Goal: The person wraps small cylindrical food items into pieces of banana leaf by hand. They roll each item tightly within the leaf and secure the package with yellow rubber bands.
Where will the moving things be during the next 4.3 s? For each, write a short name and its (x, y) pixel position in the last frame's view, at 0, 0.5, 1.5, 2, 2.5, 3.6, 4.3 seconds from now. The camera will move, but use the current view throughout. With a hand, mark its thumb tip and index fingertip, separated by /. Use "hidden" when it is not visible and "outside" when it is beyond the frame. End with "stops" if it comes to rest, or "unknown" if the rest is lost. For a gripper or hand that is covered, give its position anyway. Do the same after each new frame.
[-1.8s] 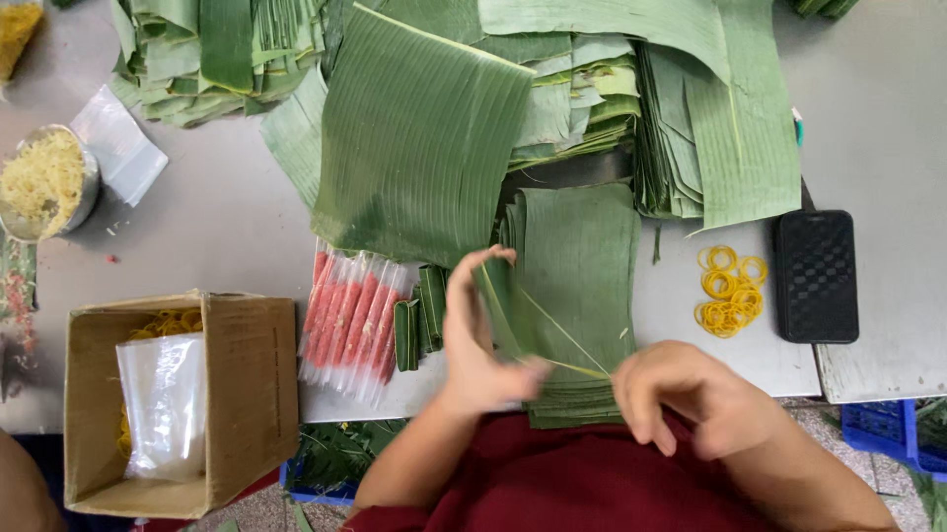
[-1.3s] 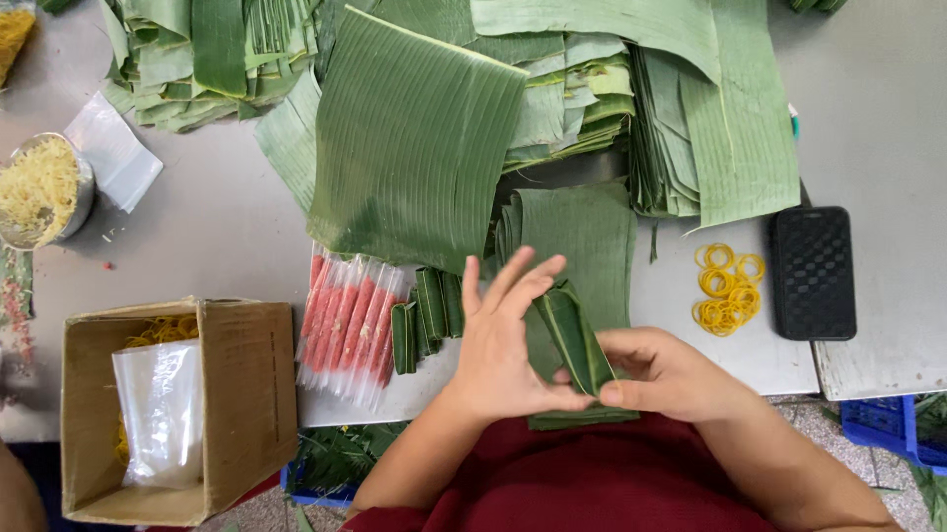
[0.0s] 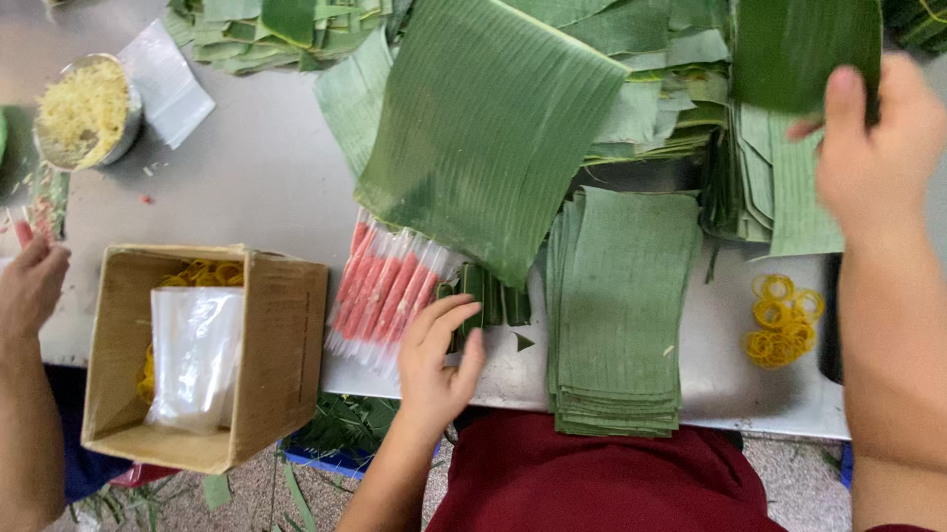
long banana leaf piece: (806, 52) (587, 280) (680, 323) (887, 281) (691, 315) (617, 365) (616, 305)
left hand: (483, 333)/(474, 297) (533, 271)/(547, 252) (637, 344)/(650, 329) (423, 294)/(437, 320) (639, 389)/(653, 380) (582, 391)/(570, 367) (353, 238)/(338, 242)
right hand: (836, 92)/(827, 97) (694, 325)/(690, 342) (727, 367)/(688, 346) (813, 271)/(810, 275) (680, 317)/(679, 279) (636, 360)/(620, 342) (589, 357)/(588, 319)

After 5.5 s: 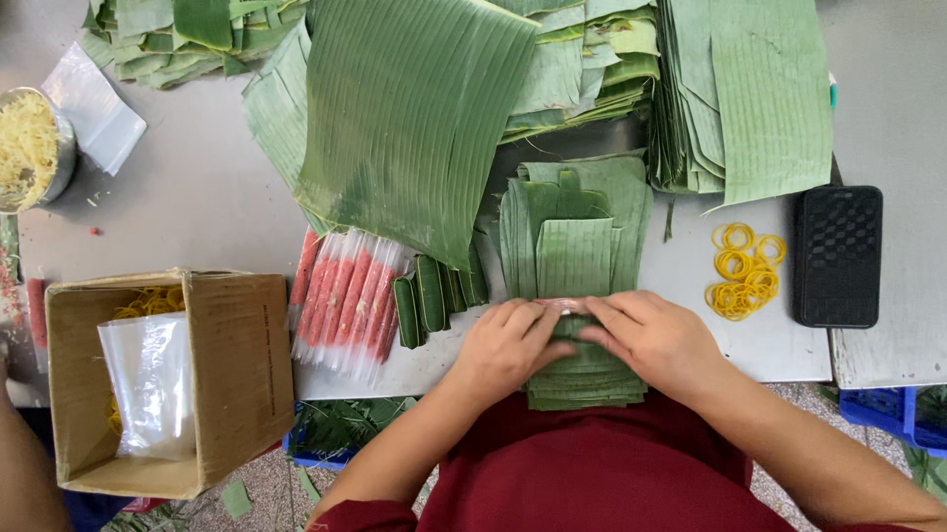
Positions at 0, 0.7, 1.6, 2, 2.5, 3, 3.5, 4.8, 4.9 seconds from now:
long banana leaf piece: (573, 281) (574, 256) (566, 210) (566, 254) (587, 265) (583, 279) hidden hidden hidden
banana leaf wrapped roll: hidden hidden hidden hidden hidden hidden (574, 259) (562, 302) (571, 312)
left hand: (562, 340)/(553, 308) (568, 294)/(566, 272) (557, 255)/(556, 225) (565, 361)/(572, 331) (574, 275)/(567, 267) (576, 300)/(572, 274) (566, 277)/(564, 250) (585, 327)/(580, 286) (589, 337)/(587, 282)
right hand: (588, 339)/(591, 306) (591, 294)/(588, 268) (589, 251)/(571, 225) (587, 281)/(575, 251) (593, 288)/(597, 261) (593, 296)/(586, 270) (586, 273)/(583, 242) (586, 368)/(562, 322) (583, 367)/(568, 312)

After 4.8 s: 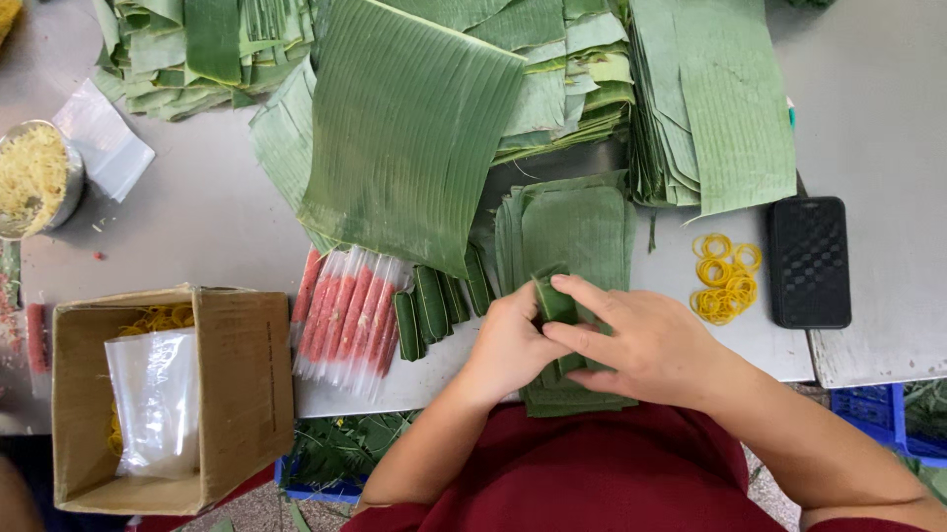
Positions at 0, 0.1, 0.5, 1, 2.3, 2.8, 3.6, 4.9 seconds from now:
banana leaf wrapped roll: (558, 313) (567, 322) (570, 308) (609, 353) (613, 346) (571, 351) (495, 302) (533, 387)
yellow rubber band: hidden hidden hidden hidden hidden (608, 317) (543, 334) (531, 387)
left hand: (581, 338)/(575, 298) (585, 347)/(582, 294) (581, 359)/(570, 277) (559, 342)/(618, 327) (622, 392)/(604, 288) (571, 418)/(593, 297) (489, 342)/(521, 257) (511, 451)/(524, 331)
right hand: (583, 376)/(559, 332) (580, 376)/(565, 322) (582, 344)/(569, 291) (579, 346)/(577, 331) (703, 251)/(709, 245) (623, 316)/(600, 322) (565, 398)/(577, 378) (562, 312)/(556, 310)

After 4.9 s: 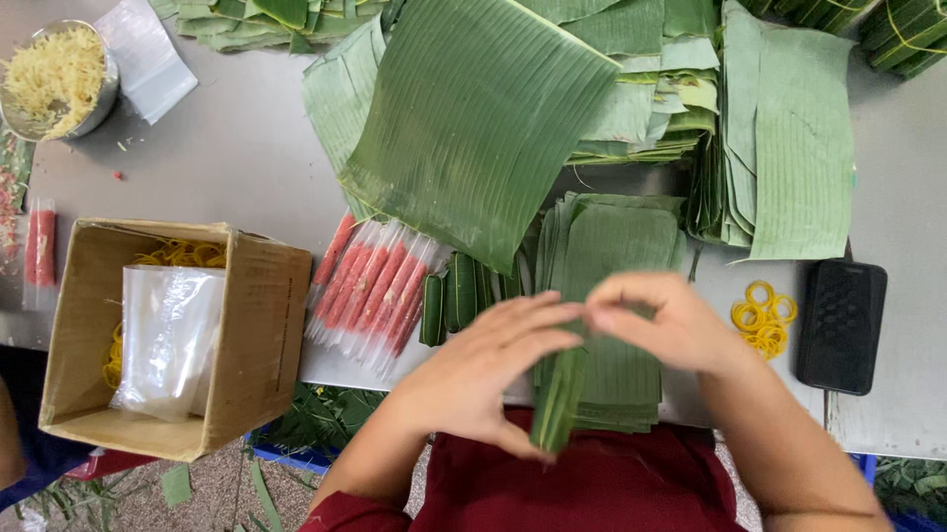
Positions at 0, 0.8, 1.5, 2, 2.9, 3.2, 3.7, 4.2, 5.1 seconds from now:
banana leaf wrapped roll: (559, 392) (498, 289) stops
large banana leaf sheet: (473, 126) (565, 107) (588, 184) (682, 180) (662, 208) (589, 239) (790, 196) (476, 215) (585, 262)
torn banana leaf strip: hidden hidden hidden (401, 171) (381, 117) stops
left hand: (538, 452)/(574, 334) (453, 266)/(386, 201) (512, 238)/(525, 225) (376, 175)/(394, 153) (469, 209)/(475, 215) (541, 247)/(549, 230) (456, 210)/(472, 200) (504, 233)/(505, 209) (603, 319)/(607, 295)
right hand: (601, 322)/(592, 319) (794, 87)/(799, 62) (638, 259)/(625, 241) (764, 353)/(731, 397) (655, 352)/(632, 314) (605, 303)/(602, 267) (772, 377)/(731, 401) (649, 366)/(634, 387) (682, 376)/(670, 377)

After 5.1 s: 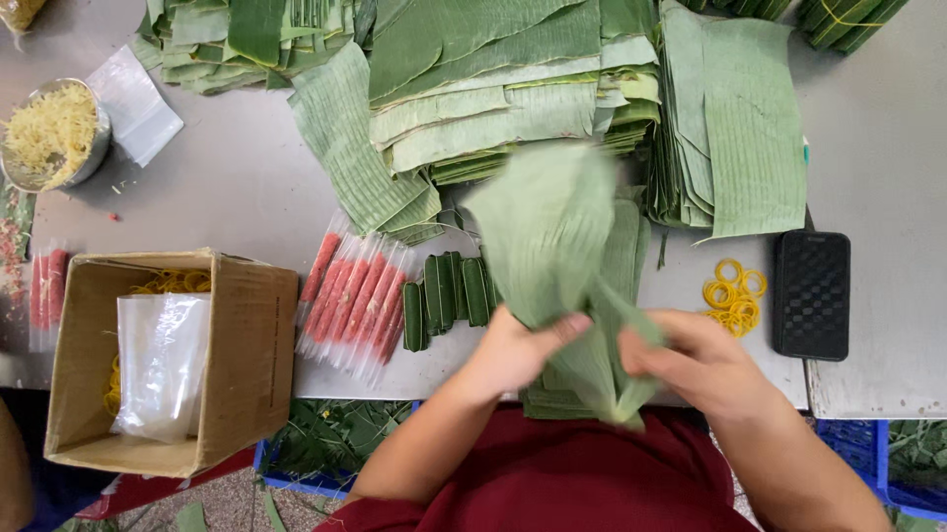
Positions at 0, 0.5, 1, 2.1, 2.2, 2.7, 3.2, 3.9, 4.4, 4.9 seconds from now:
large banana leaf sheet: (555, 259) (590, 304) (564, 379) (580, 274) (586, 286) (588, 286) (585, 289) (581, 276) (582, 309) (585, 308)
pink meat stick in plastic: hidden hidden hidden (323, 235) (326, 228) (586, 316) (577, 310) hidden hidden hidden
left hand: (574, 311)/(578, 288) (588, 371)/(601, 354) (556, 315)/(579, 318) (319, 235)/(314, 247) (325, 238)/(315, 242) (543, 307)/(559, 306) (571, 341)/(565, 311) (570, 303)/(563, 284) (581, 394)/(572, 366) (579, 303)/(572, 296)
right hand: (651, 358)/(643, 361) (601, 336)/(581, 283) (600, 423)/(556, 397) (572, 330)/(548, 304) (564, 338)/(555, 305) (626, 311)/(621, 339) (603, 356)/(593, 315) (592, 308)/(587, 285) (593, 335)/(581, 306) (597, 339)/(599, 316)

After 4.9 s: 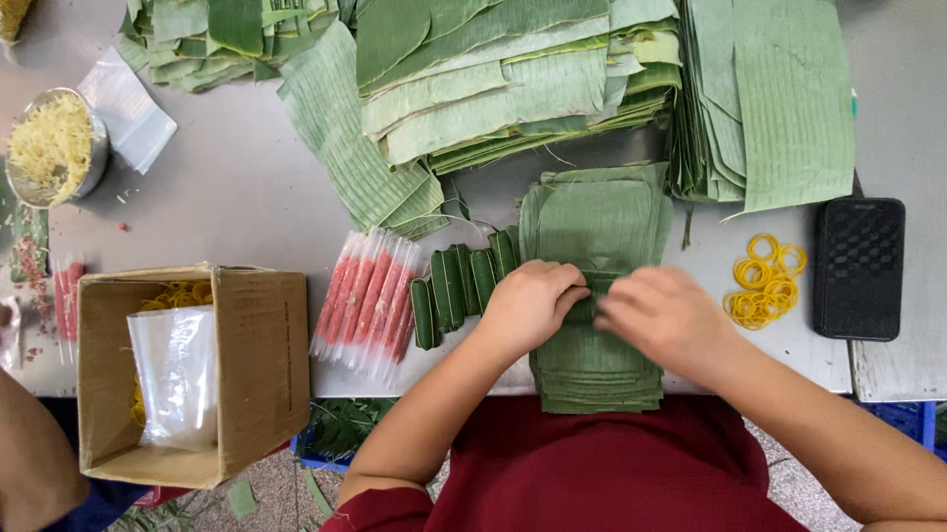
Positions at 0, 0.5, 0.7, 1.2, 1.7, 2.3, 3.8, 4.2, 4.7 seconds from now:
banana leaf wrapped roll: hidden hidden (590, 280) (582, 241) (581, 219) (568, 296) (616, 371) (628, 373) (661, 379)
left hand: (586, 290)/(578, 283) (578, 292)/(573, 276) (575, 290)/(576, 274) (574, 265)/(575, 234) (571, 241)/(563, 214) (560, 303)/(576, 263) (611, 369)/(643, 321) (606, 416)/(635, 330) (659, 423)/(656, 327)
right hand: (605, 328)/(606, 305) (598, 293)/(598, 277) (595, 301)/(592, 271) (597, 259)/(591, 225) (597, 246)/(591, 210) (594, 354)/(593, 277) (589, 395)/(594, 357) (651, 336)/(631, 324) (687, 324)/(656, 319)

